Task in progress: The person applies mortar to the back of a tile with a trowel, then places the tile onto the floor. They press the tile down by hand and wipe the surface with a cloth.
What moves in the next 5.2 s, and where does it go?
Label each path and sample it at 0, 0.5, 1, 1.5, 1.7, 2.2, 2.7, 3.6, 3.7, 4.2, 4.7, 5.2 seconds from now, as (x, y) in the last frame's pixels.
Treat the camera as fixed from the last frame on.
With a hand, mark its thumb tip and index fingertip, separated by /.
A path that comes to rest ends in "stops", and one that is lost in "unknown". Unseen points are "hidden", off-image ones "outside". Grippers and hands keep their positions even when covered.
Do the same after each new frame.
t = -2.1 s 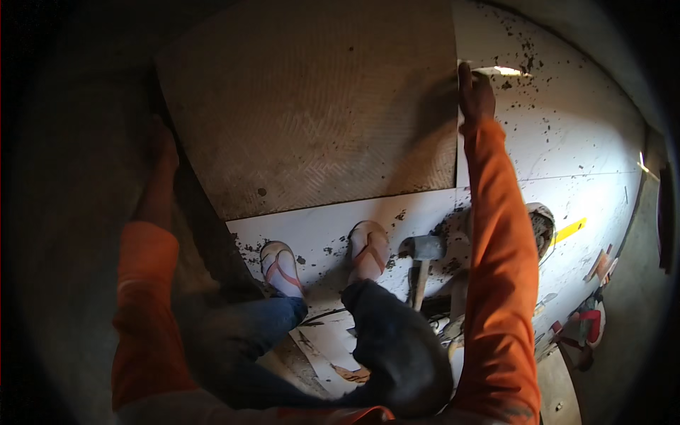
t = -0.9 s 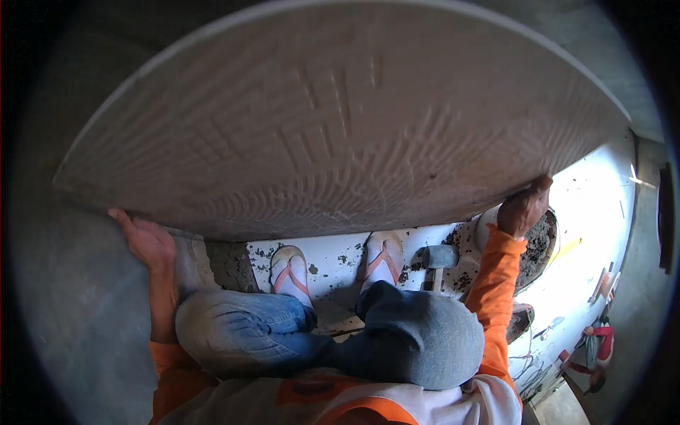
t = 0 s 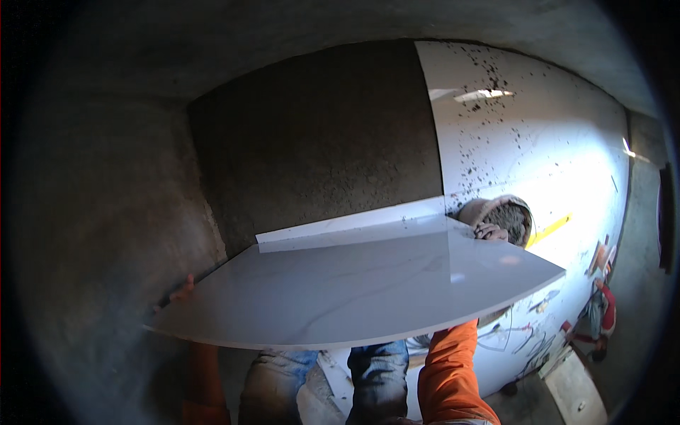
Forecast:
large white ceramic tile with ribbed back: (356, 282) (471, 346) (482, 292) (481, 292) (479, 292) (483, 295) (488, 305) (334, 326) (322, 311) (286, 277) (298, 269) (280, 268)
wooden-handled mortar trowel: hidden (530, 355) (511, 325) (501, 329) (504, 331) (498, 327) (502, 333) (430, 153) (382, 162) (347, 127) (363, 116) (339, 137)
left hand: (164, 297)/(178, 283) outside/(309, 407) (439, 379)/(444, 371) (460, 376)/(460, 373) (457, 377)/(457, 373) (455, 380)/(454, 378) (442, 392)/(448, 386) (298, 402)/(302, 382) (292, 386)/(294, 367) (280, 341)/(278, 331) (304, 349)/(284, 325) (287, 341)/(275, 324)
right hand: (518, 247)/(493, 232) (554, 304)/(538, 299) (510, 341)/(512, 343) (498, 351)/(500, 352) (499, 344)/(495, 349) (499, 338)/(490, 340) (500, 353)/(492, 357) (478, 205)/(485, 197) (422, 185)/(433, 177) (367, 156)/(381, 160) (368, 147)/(387, 145) (358, 158)/(373, 148)

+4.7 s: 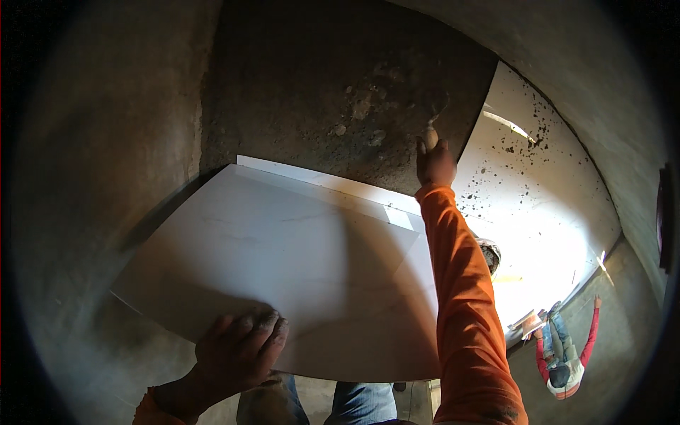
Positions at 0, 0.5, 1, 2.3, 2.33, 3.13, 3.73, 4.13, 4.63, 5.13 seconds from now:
large white ceramic tile with ribbed back: (308, 260) (285, 249) (294, 245) (277, 241) (277, 241) (289, 245) (282, 246) (289, 244) (286, 240) (304, 272)
wooden-handled mortar trowel: (436, 112) (393, 111) (428, 94) (379, 83) (376, 87) (417, 90) (382, 113) (391, 90) (435, 89) (428, 109)
left hand: (292, 356)/(274, 322) (276, 345)/(262, 317) (290, 346)/(269, 310) (262, 318)/(264, 304) (262, 317)/(263, 304) (270, 326)/(270, 309) (264, 324)/(266, 307) (270, 326)/(270, 310) (268, 321)/(266, 303) (288, 374)/(271, 333)
right hand: (418, 141)/(435, 149) (399, 143)/(416, 139) (418, 122)/(429, 139) (398, 108)/(404, 109) (399, 108)/(399, 110) (419, 120)/(432, 123) (400, 144)/(412, 137) (409, 125)/(424, 116) (434, 120)/(443, 126) (455, 146)/(422, 159)

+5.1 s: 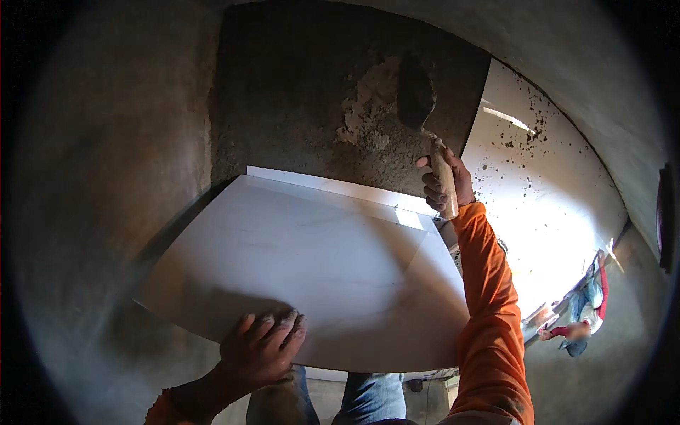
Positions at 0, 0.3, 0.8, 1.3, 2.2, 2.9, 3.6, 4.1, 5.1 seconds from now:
large white ceramic tile with ribbed back: (324, 266) (325, 291) (433, 380) (465, 342) (444, 377) (409, 370) (384, 367) (374, 272) (445, 344)
wooden-handled mortar trowel: (422, 119) (452, 120) (513, 403) (431, 339) (426, 351) (437, 353) stops
left hand: (313, 357)/(297, 320) (289, 369)/(296, 344) (351, 417)/(364, 408) (410, 394)/(415, 389) (381, 412)/(393, 410) (335, 405)/(353, 401) (181, 378)/(176, 342) (214, 233)/(214, 216) (418, 336)/(392, 286)
right hand: (450, 148)/(422, 162) (502, 175)/(458, 192) outside (432, 355)/(419, 351) (428, 371)/(414, 372) (502, 367)/(507, 342) (483, 351)/(471, 333) (457, 324)/(456, 301) (472, 357)/(461, 348)

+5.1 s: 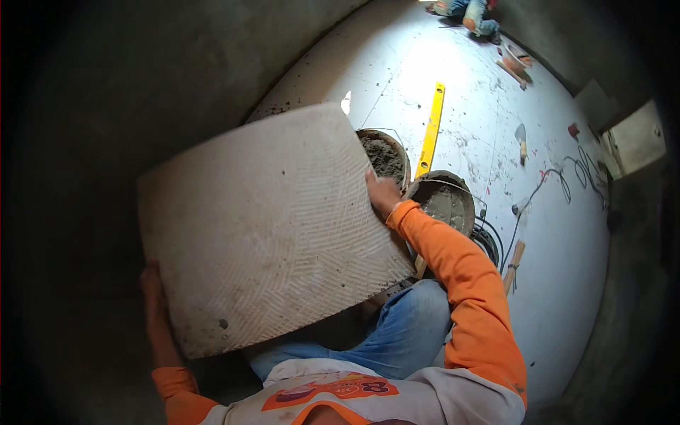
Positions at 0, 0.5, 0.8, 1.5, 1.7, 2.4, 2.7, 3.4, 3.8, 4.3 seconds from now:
large white ceramic tile with ribbed back: (266, 228) (300, 222) (296, 229) (291, 235) (286, 226) (286, 230) (293, 226) (296, 221) (294, 225) (281, 231)
wooden-handled mortar trowel: (434, 217) (434, 217) (434, 217) (445, 233) (418, 236) (418, 236) (418, 236) (418, 236) (418, 236) (453, 233)
small bucket of wet mortar: (440, 207) (440, 207) (440, 207) (440, 207) (432, 214) (422, 234) (422, 233) (451, 211) (429, 222) (429, 222)
left hand: (152, 258)/(157, 265) (184, 240)/(185, 248) (194, 241)/(194, 250) (187, 244)/(188, 252) (187, 233)/(185, 241) (195, 230)/(191, 238) (195, 230)/(193, 238) (199, 220)/(196, 227) (195, 229)/(192, 236) (181, 237)/(179, 243)
right hand: (368, 172)/(377, 188) (380, 195)/(390, 204) (423, 238)/(439, 238) (444, 241)/(444, 251) (445, 237)/(435, 242) (423, 256)/(415, 260) (424, 257)/(425, 257) (448, 233)/(442, 234) (447, 232)/(442, 237) (464, 257)/(474, 251)

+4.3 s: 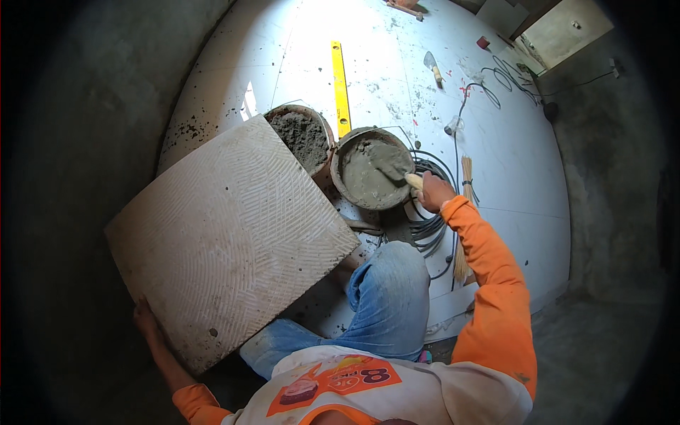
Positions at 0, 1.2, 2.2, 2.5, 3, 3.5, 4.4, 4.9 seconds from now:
large white ceramic tile with ribbed back: (228, 242) (237, 242) (230, 248) (229, 246) (222, 256) (190, 295) (190, 297) (198, 289)
wooden-handled mortar trowel: (397, 172) (397, 178) (379, 199) (371, 203) (374, 208) (222, 274) (196, 293) (210, 273)
left hand: (142, 295)/(144, 301) (150, 294)/(154, 300) (146, 299)/(149, 307) (144, 299)/(147, 307) (141, 313)/(149, 315) (133, 335)/(144, 336) (137, 335)/(145, 336) (135, 330)/(144, 332)
right hand: (418, 192)/(427, 182) (414, 204)/(427, 191) (377, 217)/(391, 211) (369, 217)/(376, 224) (382, 228)/(382, 235) (251, 318)/(265, 302) (217, 325)/(223, 306) (221, 290)/(247, 302)

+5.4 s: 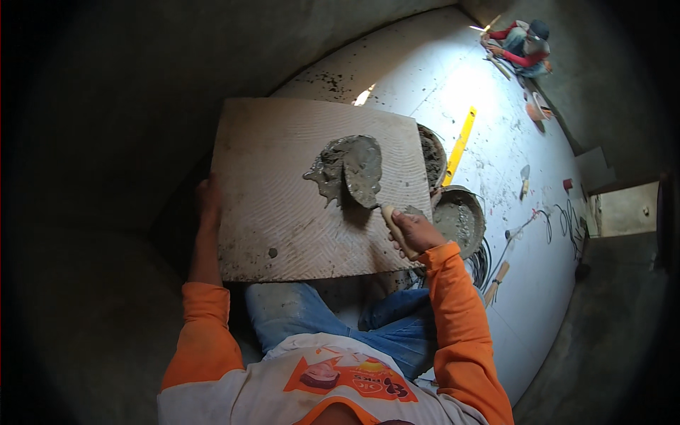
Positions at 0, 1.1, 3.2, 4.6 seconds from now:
large white ceramic tile with ribbed back: (319, 189) (336, 188) (322, 183) (324, 190)
wooden-handled mortar trowel: (368, 193) (402, 179) (349, 195) (365, 211)
left hand: (210, 172)/(210, 183) (231, 163)/(228, 173) (209, 164)/(207, 175) (212, 169)/(203, 172)
right hand: (393, 210)/(390, 226) (401, 197)/(406, 200) (371, 216)/(381, 209) (372, 234)/(374, 244)

